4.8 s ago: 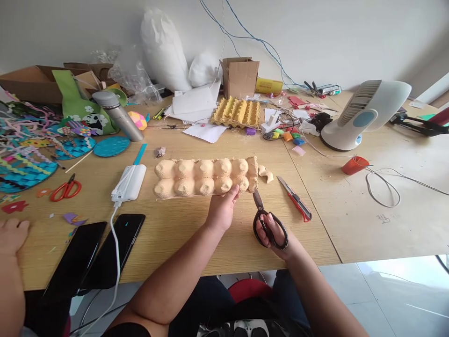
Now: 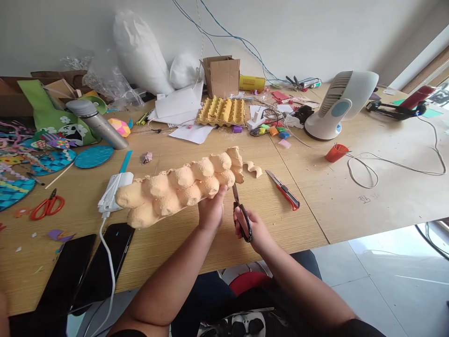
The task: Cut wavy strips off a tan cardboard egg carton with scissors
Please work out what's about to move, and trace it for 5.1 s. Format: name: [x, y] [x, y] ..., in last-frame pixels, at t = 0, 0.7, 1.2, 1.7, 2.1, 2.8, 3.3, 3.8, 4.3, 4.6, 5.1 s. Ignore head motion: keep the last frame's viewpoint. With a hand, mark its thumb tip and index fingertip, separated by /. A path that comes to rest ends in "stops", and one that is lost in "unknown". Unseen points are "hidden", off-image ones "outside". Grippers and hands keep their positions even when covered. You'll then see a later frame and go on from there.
tan cardboard egg carton strip: [181, 187] [182, 186] [186, 190] [187, 183] [192, 179] [199, 179] [201, 179] [204, 179] [205, 179] [204, 179] [185, 183]
black-handled scissors: [241, 214] [244, 212] [248, 214] [246, 213] [244, 214] [239, 205] [241, 202] [243, 202] [244, 206] [244, 207] [241, 209]
left hand: [226, 184]/[210, 170] [224, 183]/[210, 170] [232, 188]/[219, 176] [227, 185]/[216, 173] [223, 181]/[216, 173] [220, 180]/[221, 178] [218, 179]/[221, 181] [218, 179]/[221, 178] [218, 179]/[220, 179] [219, 180]/[222, 179] [222, 183]/[210, 173]
right hand: [235, 206]/[236, 219] [234, 208]/[243, 220] [234, 212]/[246, 219] [233, 211]/[245, 220] [235, 213]/[245, 222] [233, 205]/[239, 207] [236, 204]/[243, 209] [238, 203]/[248, 208] [233, 207]/[244, 212] [234, 207]/[241, 212] [231, 208]/[239, 215]

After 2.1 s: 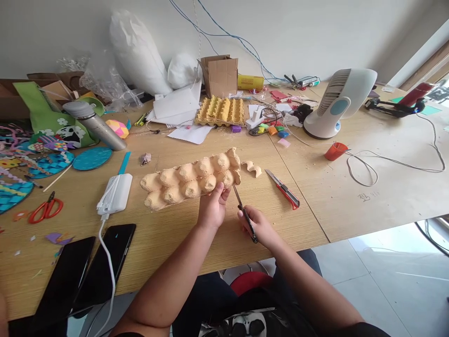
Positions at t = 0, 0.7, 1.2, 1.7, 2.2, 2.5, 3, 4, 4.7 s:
tan cardboard egg carton strip: [191, 180] [198, 180] [200, 180] [204, 179] [205, 180] [204, 180] [184, 184] [197, 178] [207, 180]
black-handled scissors: [244, 214] [239, 205] [241, 203] [243, 202] [244, 207] [244, 207] [241, 209] [241, 206] [246, 203]
left hand: [222, 182]/[215, 173] [219, 181]/[220, 179] [217, 180]/[220, 181] [218, 179]/[220, 179] [217, 180]/[219, 179] [219, 180]/[221, 180] [221, 184]/[210, 174] [216, 181]/[216, 178] [221, 183]/[224, 181]
right hand: [235, 213]/[245, 222] [233, 205]/[239, 207] [236, 205]/[243, 209] [237, 203]/[248, 208] [233, 208]/[244, 213] [234, 207]/[241, 212] [230, 209]/[239, 215] [233, 208]/[246, 213] [237, 203]/[250, 208]

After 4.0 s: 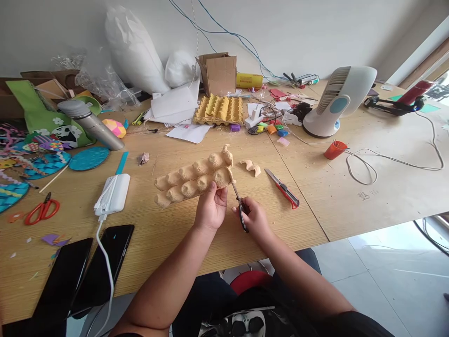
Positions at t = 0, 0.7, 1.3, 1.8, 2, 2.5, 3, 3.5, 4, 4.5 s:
tan cardboard egg carton strip: [195, 178] [206, 179] [206, 179] [213, 180] [209, 179] [203, 178] [200, 178] [193, 179] [176, 188] [175, 186]
black-handled scissors: [240, 206] [245, 203] [246, 204] [250, 200] [248, 198] [242, 195] [242, 195] [240, 198] [242, 200] [243, 201]
left hand: [214, 180]/[215, 177] [220, 182]/[223, 180] [221, 182]/[224, 180] [223, 183]/[229, 183] [220, 181]/[227, 182] [215, 178]/[222, 180] [215, 179]/[222, 180] [215, 181]/[216, 178] [221, 185]/[206, 172] [220, 184]/[206, 172]
right hand: [232, 207]/[245, 213] [237, 202]/[249, 208] [237, 201]/[249, 209] [242, 198]/[251, 198] [241, 196]/[251, 197] [233, 194]/[245, 198] [233, 195]/[246, 200] [229, 199]/[243, 201] stops

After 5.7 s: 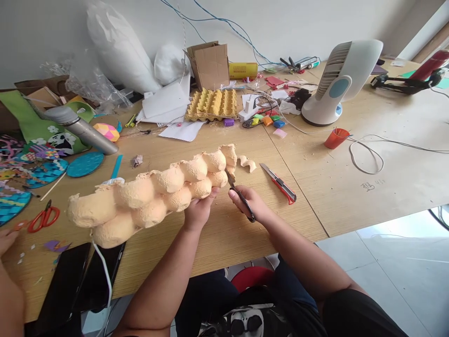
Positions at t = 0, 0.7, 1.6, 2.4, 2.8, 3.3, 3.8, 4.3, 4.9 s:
tan cardboard egg carton strip: [159, 194] [158, 193] [169, 188] [171, 185] [179, 180] [191, 179] stops
left hand: [214, 191]/[209, 189] [215, 188]/[208, 181] [216, 188]/[211, 190] [218, 188]/[213, 195] [216, 186]/[210, 179] [216, 188]/[219, 181] [216, 192]/[217, 183] [210, 194]/[219, 185] [203, 191]/[216, 179]

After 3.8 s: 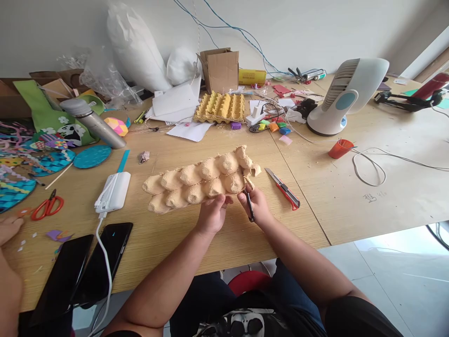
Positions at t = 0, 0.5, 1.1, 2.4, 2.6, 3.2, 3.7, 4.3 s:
tan cardboard egg carton strip: [200, 181] [203, 181] [200, 179] [186, 180] [186, 180] [187, 180] [190, 179] [193, 179]
left hand: [224, 193]/[224, 184] [219, 194]/[226, 186] [212, 191]/[223, 181] [215, 190]/[211, 175] [215, 190]/[212, 175] [215, 189]/[210, 172] [217, 188]/[214, 174] [216, 189]/[215, 176]
right hand: [232, 194]/[238, 197] [235, 195]/[240, 198] [233, 195]/[244, 197] [231, 197]/[242, 199] [230, 197]/[242, 199] [231, 197]/[243, 200] stops

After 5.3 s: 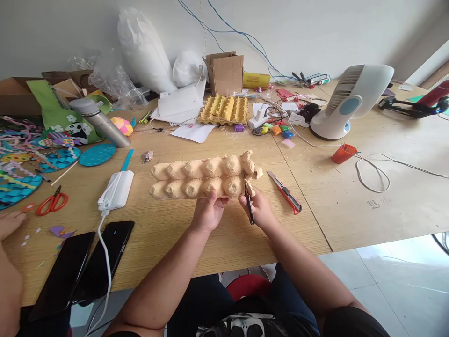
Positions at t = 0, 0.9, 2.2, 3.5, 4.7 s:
tan cardboard egg carton strip: [203, 178] [208, 177] [212, 178] [212, 179] [232, 191]
black-handled scissors: [249, 201] [248, 200] [251, 196] [251, 199] [262, 207]
left hand: [214, 189]/[219, 181] [205, 187]/[220, 185] [212, 180]/[222, 182] [209, 185]/[225, 182] [227, 214]/[225, 169]
right hand: [236, 196]/[246, 200] [237, 195]/[249, 201] [244, 193]/[254, 197] [239, 194]/[252, 201] [249, 206]/[267, 208]

